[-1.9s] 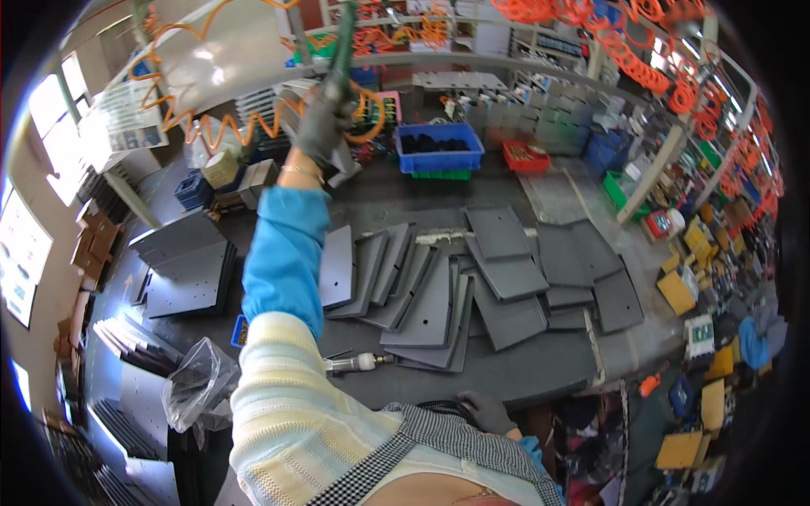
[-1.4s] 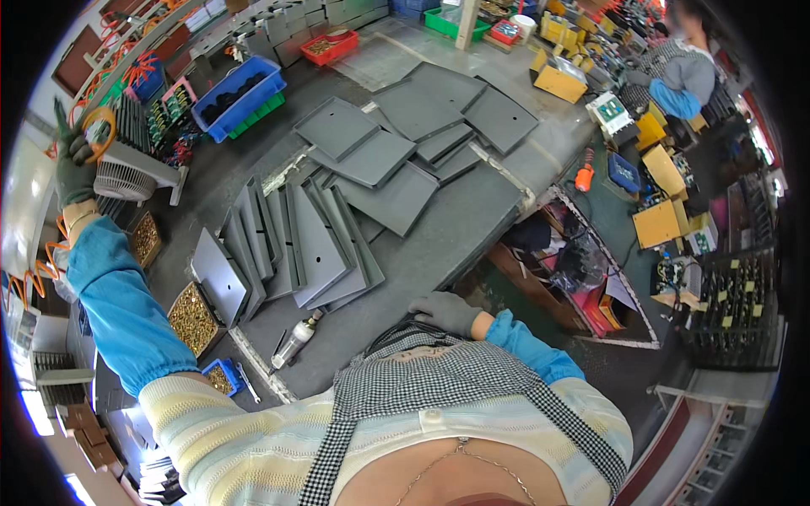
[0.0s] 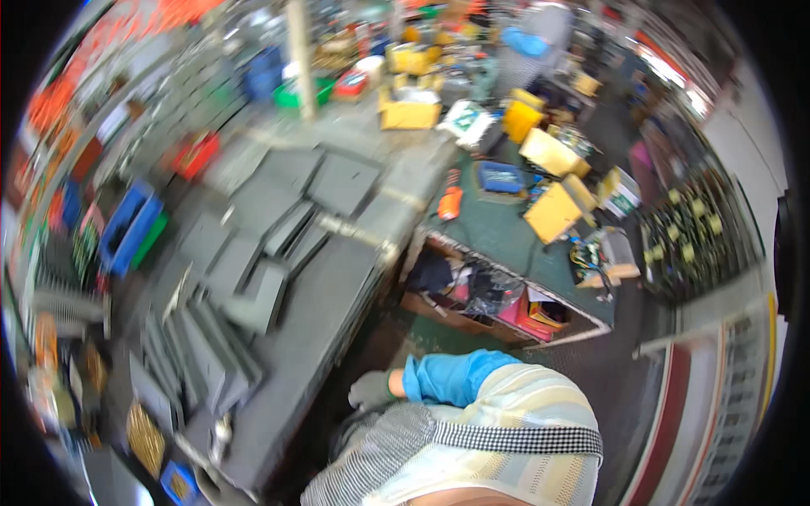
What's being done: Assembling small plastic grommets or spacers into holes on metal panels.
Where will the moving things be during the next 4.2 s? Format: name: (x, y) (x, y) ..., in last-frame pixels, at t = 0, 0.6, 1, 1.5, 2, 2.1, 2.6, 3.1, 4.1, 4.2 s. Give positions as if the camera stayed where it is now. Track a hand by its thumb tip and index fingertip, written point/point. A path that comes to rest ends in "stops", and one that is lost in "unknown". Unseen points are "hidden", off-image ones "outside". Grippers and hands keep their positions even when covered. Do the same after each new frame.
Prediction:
left hand: (206, 466)/(195, 462) outside outside outside outside outside outside outside outside outside
right hand: (362, 412)/(358, 406) (363, 466)/(353, 460) outside outside outside outside outside outside outside outside

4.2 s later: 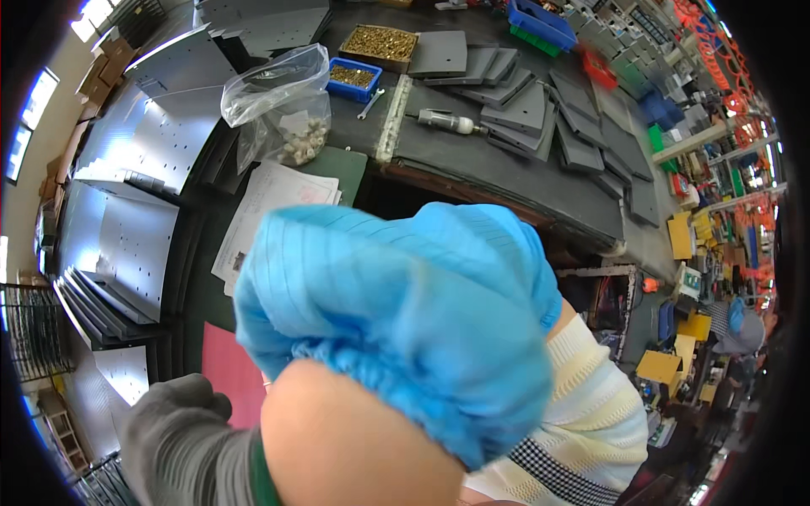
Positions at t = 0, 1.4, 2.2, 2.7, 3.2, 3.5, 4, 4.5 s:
clear plastic bag of white grommets: (278, 109) (274, 140) (293, 128) (300, 126) stops
small white plastic grommet: hidden hidden hidden (498, 106) (508, 123) (500, 115) (504, 113) (519, 114)
left hand: (308, 283)/(325, 263) (289, 143)/(279, 140) (303, 131)/(300, 131) (496, 109)/(496, 98) (507, 128)/(507, 115) (495, 116)/(493, 113) (494, 107)/(500, 113) (514, 119)/(511, 102)
right hand: (359, 356)/(368, 345) (497, 181)/(494, 176) (492, 168)/(494, 167) (513, 115)/(503, 111) (513, 123)/(504, 121) (510, 125)/(510, 111) (508, 119)/(511, 109) (526, 118)/(513, 110)

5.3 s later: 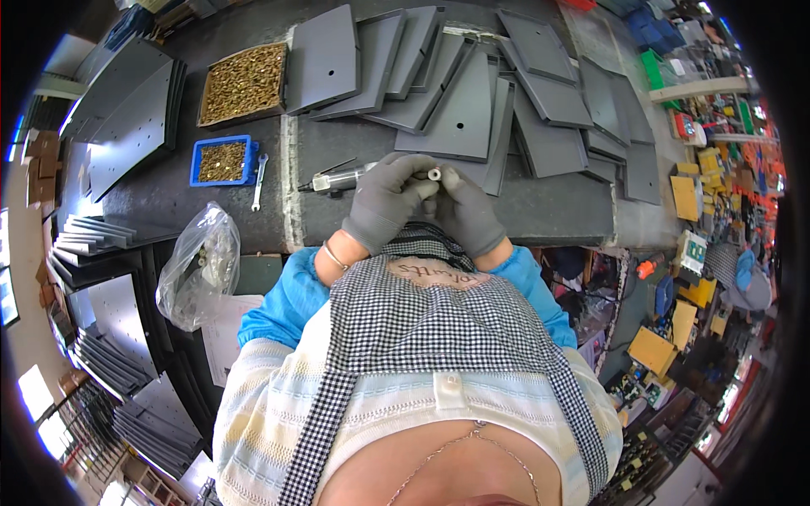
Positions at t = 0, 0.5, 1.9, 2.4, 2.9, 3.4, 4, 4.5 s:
silver pneumatic tool: (337, 181) (337, 181) (293, 182) (235, 202) (247, 199) stops
small white plastic grommet: (434, 175) (432, 176) (235, 222) (249, 216) (328, 193) (385, 181) (392, 169) (396, 154)
left hand: (430, 189)/(434, 170) (430, 182)/(430, 167) (232, 233)/(237, 221) (243, 224)/(243, 212) (321, 196)/(324, 186) (377, 182)/(379, 173) (384, 172)/(390, 165) (389, 157)/(395, 152)
right hand: (451, 168)/(423, 177) (441, 180)/(427, 172) (310, 193)/(295, 169) (242, 198)/(248, 196) (338, 201)/(335, 195) (396, 190)/(395, 177) (403, 168)/(405, 156) (405, 161)/(406, 147)

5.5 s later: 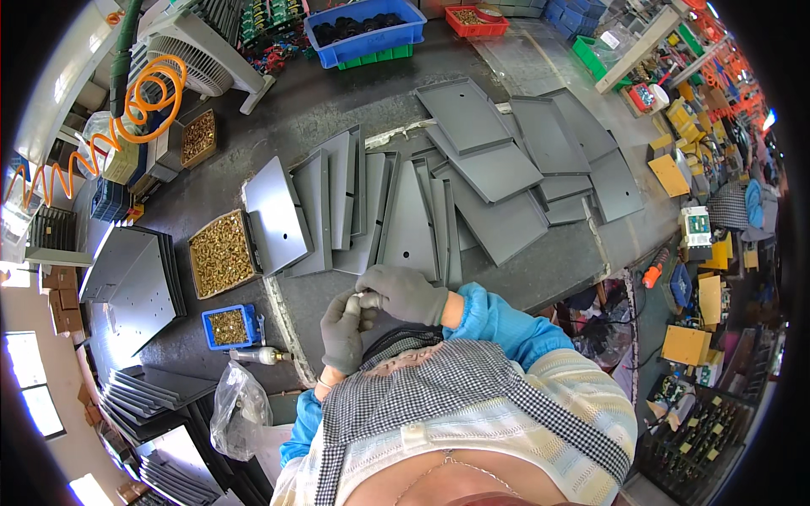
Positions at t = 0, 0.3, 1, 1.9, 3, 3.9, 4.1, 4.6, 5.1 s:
small white plastic grommet: (358, 296) (362, 292) (340, 294) hidden (308, 396) (337, 377) (347, 365) (360, 352) (355, 355)
gray metal panel with a hole: (463, 115) (463, 115) (448, 107) (376, 270) (306, 372) (311, 349) (329, 332) (343, 320) (338, 324)
left hand: (353, 298)/(359, 292) (353, 296)/(365, 287) (335, 302)/(343, 289) (338, 303)/(341, 285) (326, 416)/(310, 398) (351, 395)/(350, 380) (368, 387)/(351, 355) (359, 358)/(355, 348) (354, 362)/(352, 354)
right hand: (366, 297)/(364, 290) (360, 303)/(359, 287) (413, 125)/(416, 125) (442, 293)/(431, 291) (343, 347)/(336, 350) (349, 374)/(335, 358) (353, 367)/(343, 349) (370, 348)/(357, 333) (368, 354)/(355, 339)

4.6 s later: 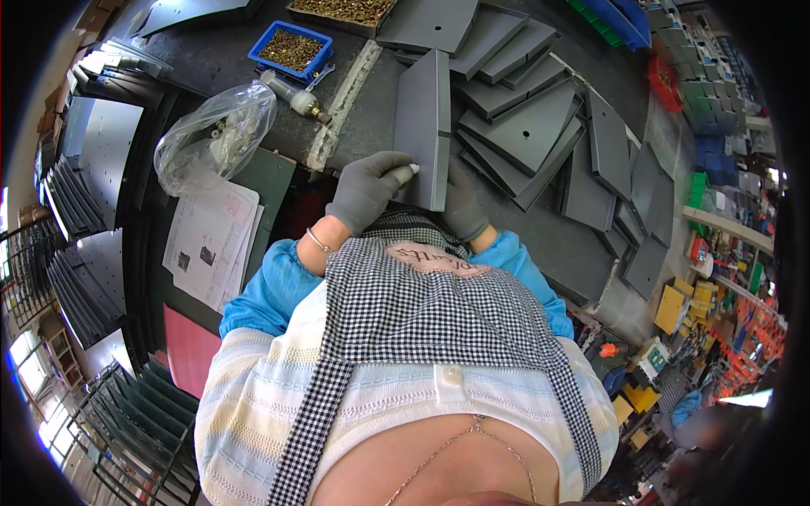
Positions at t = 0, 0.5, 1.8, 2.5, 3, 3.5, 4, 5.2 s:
gray metal panel with a hole: (424, 129) (416, 129) (399, 126) (395, 123) (383, 114) (383, 114) (396, 119) (421, 126)
left hand: (410, 172)/(409, 162) (402, 171)/(399, 165) (380, 171)/(383, 163) (373, 170)/(378, 157) (367, 153)/(376, 144) (370, 161)/(379, 145) (375, 163)/(379, 152) (399, 166)/(401, 152)
right hand: (426, 173)/(420, 153) (420, 176)/(415, 155) (404, 178)/(401, 158) (407, 148)/(388, 167) (395, 152)/(394, 151) (392, 166)/(394, 143) (401, 157)/(398, 141) (418, 156)/(413, 146)

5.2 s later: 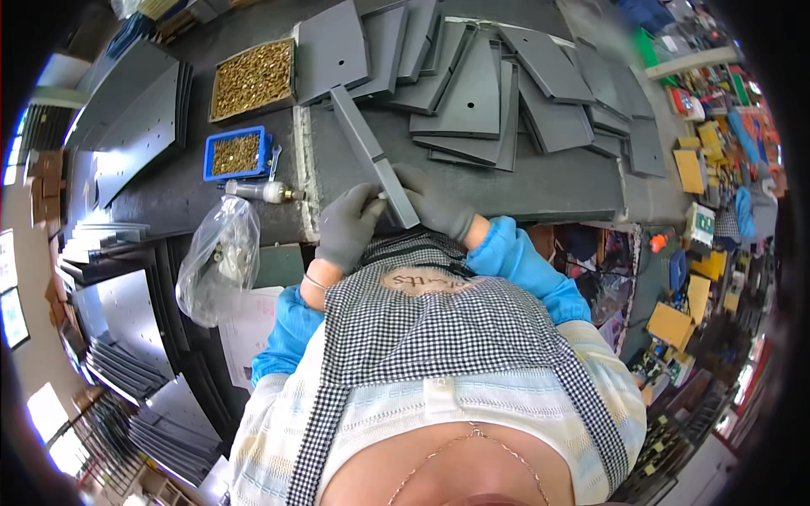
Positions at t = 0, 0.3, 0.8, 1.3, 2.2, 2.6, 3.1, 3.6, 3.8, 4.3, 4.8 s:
gray metal panel with a hole: (375, 157) (369, 157) (369, 156) (376, 153) (372, 153) (371, 149) (383, 142) (375, 145) stops
left hand: (377, 201)/(373, 189) (378, 204)/(372, 190) (384, 202)/(377, 189) (388, 199)/(381, 186) (381, 197)/(376, 186) (387, 185)/(391, 196) (397, 188)/(392, 184) (385, 179)/(397, 191) (388, 178)/(399, 186) (392, 180)/(398, 186) (387, 185)/(391, 190)
right hand: (388, 184)/(379, 177) (384, 183)/(375, 172) (390, 184)/(379, 168) (394, 182)/(384, 168) (389, 190)/(379, 175) (397, 175)/(378, 169) (405, 154)/(387, 162) (397, 151)/(377, 185) (401, 147)/(378, 187) (395, 157)/(381, 177) (393, 183)/(384, 170)

